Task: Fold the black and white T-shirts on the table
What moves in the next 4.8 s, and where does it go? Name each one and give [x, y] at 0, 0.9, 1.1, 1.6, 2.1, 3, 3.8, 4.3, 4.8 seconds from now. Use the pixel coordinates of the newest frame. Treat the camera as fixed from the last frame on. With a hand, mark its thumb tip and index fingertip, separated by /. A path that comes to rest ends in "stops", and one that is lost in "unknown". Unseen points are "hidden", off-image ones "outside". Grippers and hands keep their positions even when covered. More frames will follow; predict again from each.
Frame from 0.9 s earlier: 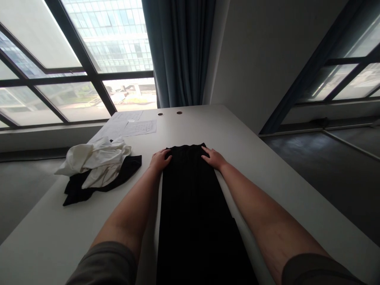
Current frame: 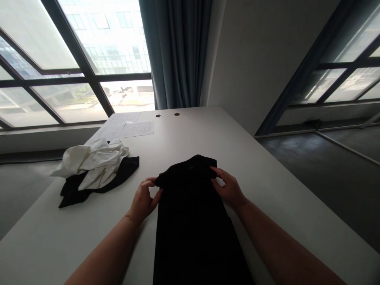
left hand: [159, 190]/[155, 185] [172, 191]/[177, 182] [183, 193]/[183, 177] [157, 178]/[165, 173] [159, 174]/[162, 174] [158, 174]/[162, 175] [180, 189]/[183, 177] [186, 193]/[188, 178] [185, 194]/[183, 175]
right hand: [213, 179]/[210, 167] [210, 188]/[199, 180] [195, 202]/[191, 182] [211, 184]/[204, 178] [213, 173]/[207, 170] [213, 171]/[207, 173] [200, 186]/[195, 171] [201, 185]/[197, 170] [191, 194]/[188, 175]

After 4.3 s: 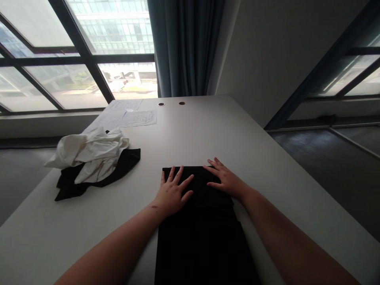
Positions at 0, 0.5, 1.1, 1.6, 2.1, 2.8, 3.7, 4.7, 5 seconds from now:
folded black T-shirt: [199, 226] [199, 225] [201, 234] [200, 242] [198, 243] [200, 246] [194, 204] [195, 207] [196, 208]
left hand: [191, 192]/[193, 176] [190, 193]/[188, 172] [166, 201]/[171, 185] outside/[174, 276] outside [154, 280]/[170, 269] [164, 182]/[162, 175] [166, 182]/[169, 183] [163, 182]/[165, 182]
right hand: [207, 184]/[203, 167] [196, 193]/[193, 173] [221, 199]/[213, 195] outside/[228, 273] outside/[238, 278] [259, 283]/[247, 271] [226, 190]/[226, 178] [223, 189]/[217, 179] [223, 189]/[217, 179]

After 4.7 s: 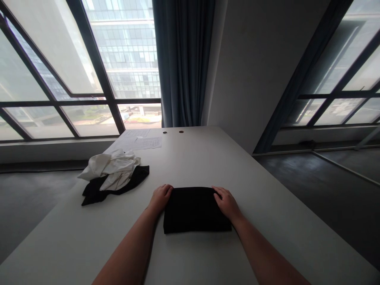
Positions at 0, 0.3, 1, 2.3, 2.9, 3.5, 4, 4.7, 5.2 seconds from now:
folded black T-shirt: [195, 210] [195, 209] [200, 210] [198, 195] [228, 148] [233, 148] stops
left hand: [171, 188]/[173, 190] [169, 188]/[171, 189] [199, 194]/[198, 188] [169, 196]/[169, 186] [170, 191]/[169, 183] stops
right hand: [215, 194]/[211, 187] [215, 194]/[211, 187] [220, 191]/[217, 180] [211, 180]/[206, 175] [237, 153]/[239, 153] [232, 158]/[237, 153] [231, 157]/[232, 154] [231, 160]/[237, 158] [213, 177]/[220, 171]

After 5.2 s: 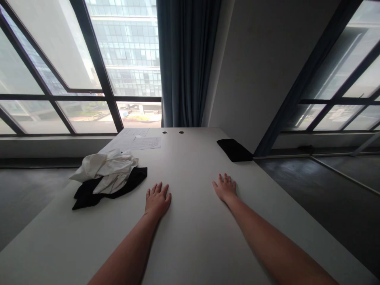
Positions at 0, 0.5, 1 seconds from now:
left hand: [168, 194]/[167, 185] [143, 188]/[142, 176] [123, 180]/[120, 171]

